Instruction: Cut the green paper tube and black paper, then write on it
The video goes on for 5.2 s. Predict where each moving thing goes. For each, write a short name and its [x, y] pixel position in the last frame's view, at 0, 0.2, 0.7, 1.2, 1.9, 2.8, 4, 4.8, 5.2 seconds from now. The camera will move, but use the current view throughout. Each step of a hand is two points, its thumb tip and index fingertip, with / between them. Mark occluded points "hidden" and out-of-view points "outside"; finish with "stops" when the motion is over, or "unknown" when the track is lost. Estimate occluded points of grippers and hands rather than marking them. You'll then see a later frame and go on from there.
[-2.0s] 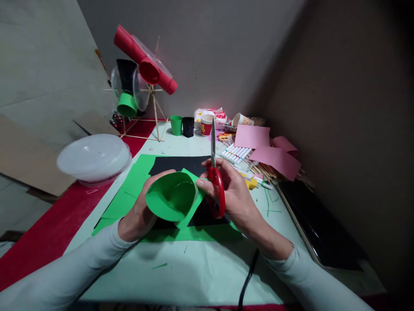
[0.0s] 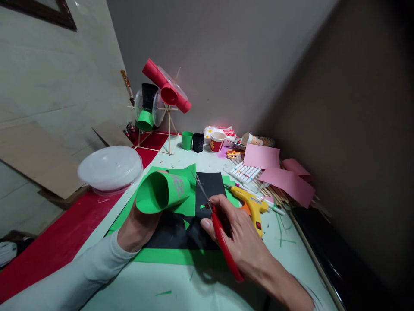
green paper tube with base: [165, 191] [165, 200] [168, 209] [167, 210] [167, 209] [157, 209] [151, 223] [157, 228] [182, 179]
red-handled scissors: [214, 216] [214, 218] [215, 222] [214, 222] [216, 224] [218, 226] [221, 231] [218, 235] [221, 208]
left hand: [157, 189]/[161, 178] [172, 187]/[168, 183] [179, 184]/[173, 182] [176, 182]/[171, 179] [178, 181]/[171, 177] [173, 178]/[172, 175] [176, 190]/[178, 192] [180, 199]/[183, 206] [175, 180]/[178, 185]
right hand: [201, 218]/[211, 217] [200, 222]/[209, 218] [202, 223]/[208, 219] [203, 224]/[211, 227] [207, 225]/[215, 232] [212, 227]/[219, 237] [209, 239]/[228, 244] [206, 241]/[222, 247] [207, 212]/[223, 223]

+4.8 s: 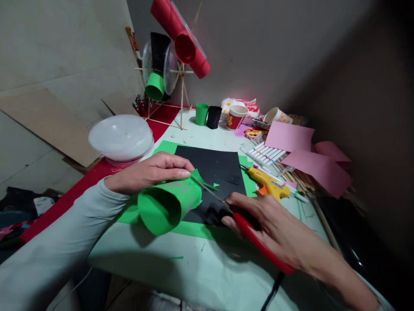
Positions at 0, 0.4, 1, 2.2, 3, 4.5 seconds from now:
green paper tube with base: [170, 201] [197, 153] [198, 151] [190, 161] [185, 158] [193, 164]
red-handled scissors: [235, 215] [240, 188] [235, 192] [238, 195] [242, 195] [239, 194]
left hand: [196, 174]/[198, 182] [189, 153]/[193, 159] [200, 160]/[199, 161] [199, 164]/[205, 160] [191, 156]/[199, 146] [202, 166]/[204, 151]
right hand: [222, 219]/[238, 227] [224, 190]/[241, 204] [224, 189]/[229, 194] [226, 193]/[233, 200] [229, 195]/[241, 203] [221, 197]/[238, 201]

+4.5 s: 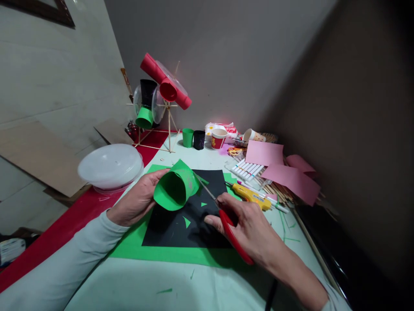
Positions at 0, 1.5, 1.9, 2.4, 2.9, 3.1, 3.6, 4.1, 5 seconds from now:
green paper tube with base: [177, 187] [176, 194] [177, 192] [178, 198] [172, 197] [169, 198] [173, 208] [167, 207] [161, 214]
red-handled scissors: [221, 212] [222, 215] [221, 214] [221, 214] [221, 217] [219, 217] [219, 217] [221, 221] [219, 224]
left hand: [184, 189]/[187, 175] [185, 192]/[186, 175] [180, 185]/[184, 173] [183, 190]/[187, 178] [178, 178]/[178, 175] [176, 177]/[176, 174] [181, 183]/[179, 182] [177, 183]/[176, 180] [177, 183]/[176, 180]
right hand: [205, 216]/[222, 219] [210, 216]/[227, 222] [207, 216]/[228, 222] [207, 215]/[227, 222] [209, 217]/[228, 225] [207, 219]/[226, 225] [204, 221]/[227, 227] [207, 222]/[225, 230] [201, 231]/[227, 232]

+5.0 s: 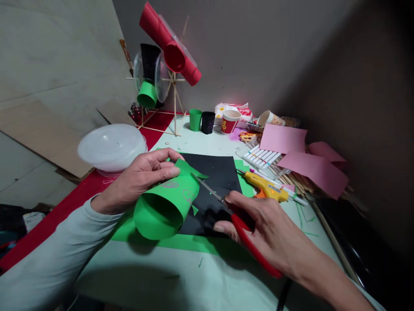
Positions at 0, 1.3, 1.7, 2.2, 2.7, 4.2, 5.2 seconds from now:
green paper tube with base: [167, 202] [161, 207] [177, 185] [169, 187] [167, 193] [168, 198] [167, 204]
red-handled scissors: [233, 216] [231, 220] [240, 209] [240, 214] [240, 217] [236, 216] [237, 218]
left hand: [185, 169]/[184, 165] [187, 174]/[184, 174] [182, 163]/[185, 164] [177, 155]/[170, 165] [176, 160]/[167, 167] [180, 159]/[172, 168] [183, 164]/[175, 174]
right hand: [211, 222]/[241, 224] [212, 229]/[237, 231] [220, 209]/[244, 220] [217, 216]/[242, 225] [210, 225]/[231, 218] [218, 218]/[238, 229] [214, 227]/[241, 229]

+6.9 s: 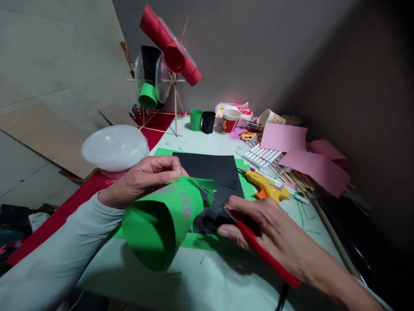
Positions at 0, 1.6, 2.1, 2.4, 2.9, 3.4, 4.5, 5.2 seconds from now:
green paper tube with base: [164, 220] [187, 180] [188, 180] [189, 180] [191, 180] [193, 176] [186, 177] [195, 186]
red-handled scissors: [237, 223] [244, 204] [247, 205] [248, 204] [245, 203] [246, 202] [245, 206] [242, 204]
left hand: [188, 174]/[179, 182] [152, 191]/[190, 138] unknown
right hand: [216, 227]/[245, 233] [217, 209]/[234, 210] [222, 207]/[232, 205] [222, 208]/[233, 206] [220, 203]/[236, 204] [221, 199]/[243, 206] [225, 205]/[249, 217] [218, 208]/[237, 209]

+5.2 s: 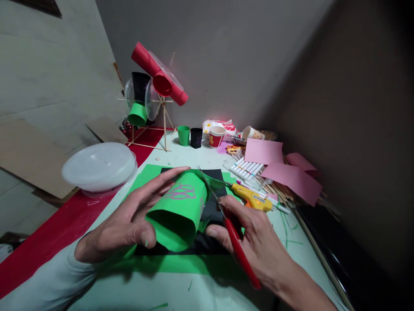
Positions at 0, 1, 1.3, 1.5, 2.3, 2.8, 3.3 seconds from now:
green paper tube with base: [178, 208] [168, 210] [165, 209] [165, 209] [169, 211] [167, 212] [161, 213]
red-handled scissors: [226, 220] [228, 225] [227, 226] [227, 226] [226, 223] [228, 228] [228, 229]
left hand: [153, 236]/[185, 168] [137, 224]/[182, 166] [135, 220]/[179, 165] [135, 219]/[178, 165] [138, 226]/[183, 172] [142, 222]/[183, 172] [122, 239]/[181, 176]
right hand: [203, 226]/[223, 226] [208, 227]/[231, 237] [210, 229]/[234, 238] [210, 228]/[233, 239] [203, 235]/[230, 235] [208, 231]/[233, 239] [209, 232]/[232, 240]

